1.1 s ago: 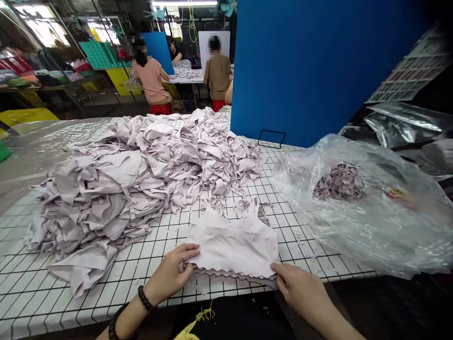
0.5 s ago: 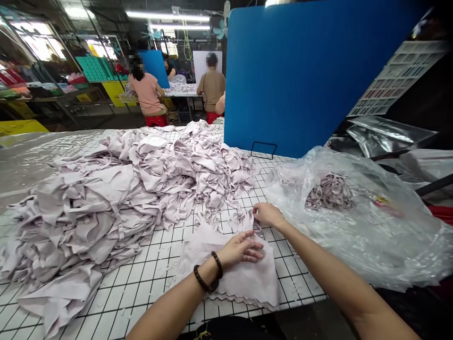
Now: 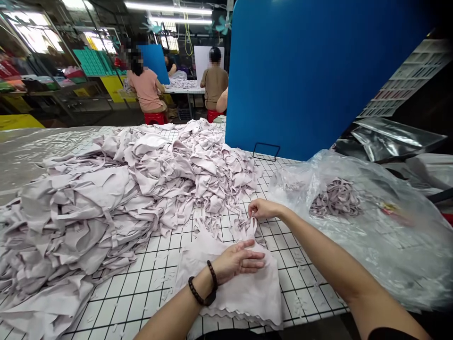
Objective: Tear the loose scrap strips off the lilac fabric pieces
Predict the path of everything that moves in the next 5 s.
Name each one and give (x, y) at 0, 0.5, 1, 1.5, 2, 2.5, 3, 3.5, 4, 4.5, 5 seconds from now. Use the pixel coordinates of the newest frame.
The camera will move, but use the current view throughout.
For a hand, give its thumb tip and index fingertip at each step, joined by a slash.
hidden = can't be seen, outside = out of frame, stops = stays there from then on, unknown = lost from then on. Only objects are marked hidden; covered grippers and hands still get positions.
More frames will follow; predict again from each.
left hand: (254, 251)/(254, 242) (253, 253)/(254, 243) (261, 219)/(254, 217) (263, 222)/(258, 225) (261, 240)/(257, 226) (260, 225)/(258, 229) (259, 220)/(268, 225) (262, 238)/(260, 238) (248, 264)/(242, 256) (250, 262)/(244, 260) (247, 257)/(243, 260)
right hand: (255, 218)/(251, 219) (259, 202)/(257, 201) (256, 206)/(252, 205) (275, 201)/(272, 202) (278, 209)/(285, 215) (281, 210)/(280, 212) (274, 240)/(266, 241) (262, 238)/(265, 241) (248, 254)/(245, 251) (247, 253)/(245, 252) (248, 257)/(246, 258)

